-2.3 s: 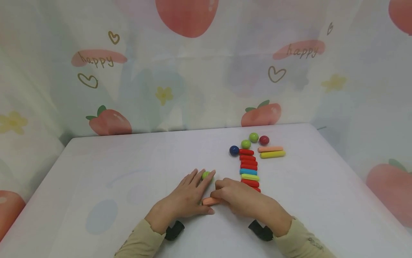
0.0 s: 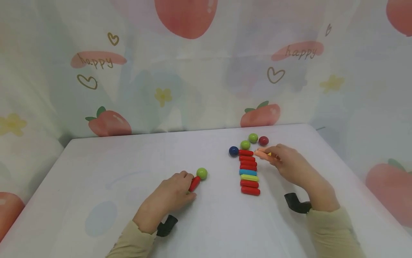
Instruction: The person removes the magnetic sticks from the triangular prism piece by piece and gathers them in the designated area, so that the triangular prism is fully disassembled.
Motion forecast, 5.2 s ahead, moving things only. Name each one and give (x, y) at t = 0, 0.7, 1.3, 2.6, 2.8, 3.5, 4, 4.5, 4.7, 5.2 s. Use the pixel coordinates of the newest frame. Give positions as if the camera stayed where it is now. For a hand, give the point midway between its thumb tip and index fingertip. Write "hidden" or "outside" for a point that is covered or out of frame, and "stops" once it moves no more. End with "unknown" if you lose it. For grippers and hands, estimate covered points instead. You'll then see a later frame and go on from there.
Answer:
long peach magnetic stick: (264, 156) (273, 156) (275, 161) stops
green magnetic ball: (202, 173) (209, 182) (211, 183) (213, 186) (213, 186) (213, 186) (212, 190) (212, 191) (211, 191) (212, 194)
short red magnetic stick: (194, 183) (197, 186) (198, 187) (200, 188) (200, 188) (200, 188) (200, 191) stops
right hand: (272, 159) (281, 158) (282, 160) (248, 162) (234, 174) (218, 190) (216, 192) (216, 194) (216, 195) (216, 200)

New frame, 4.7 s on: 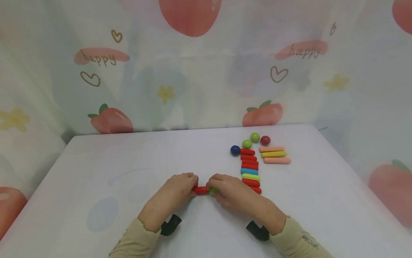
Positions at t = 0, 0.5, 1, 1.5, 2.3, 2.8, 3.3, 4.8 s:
green magnetic ball: (212, 190) (213, 193) (213, 195) (217, 194) (238, 166) (245, 153) (242, 143) (237, 139)
right hand: (217, 194) (217, 198) (217, 201) (221, 198) (240, 171) (247, 158) (246, 146) (241, 140)

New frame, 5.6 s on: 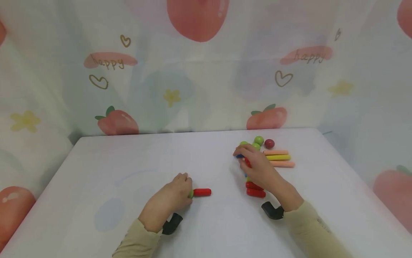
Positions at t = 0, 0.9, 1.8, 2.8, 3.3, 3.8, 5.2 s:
short red magnetic stick: (202, 192) (204, 192) (212, 194) (219, 187) (225, 182) (243, 188) hidden
green magnetic ball: (191, 193) (190, 191) (199, 192) (207, 186) (203, 185) (206, 175) hidden
left hand: (196, 194) (195, 198) (207, 196) (216, 187) (212, 186) (215, 177) unknown
right hand: (243, 159) (224, 184) (218, 195) (222, 189) (228, 185) (247, 191) unknown

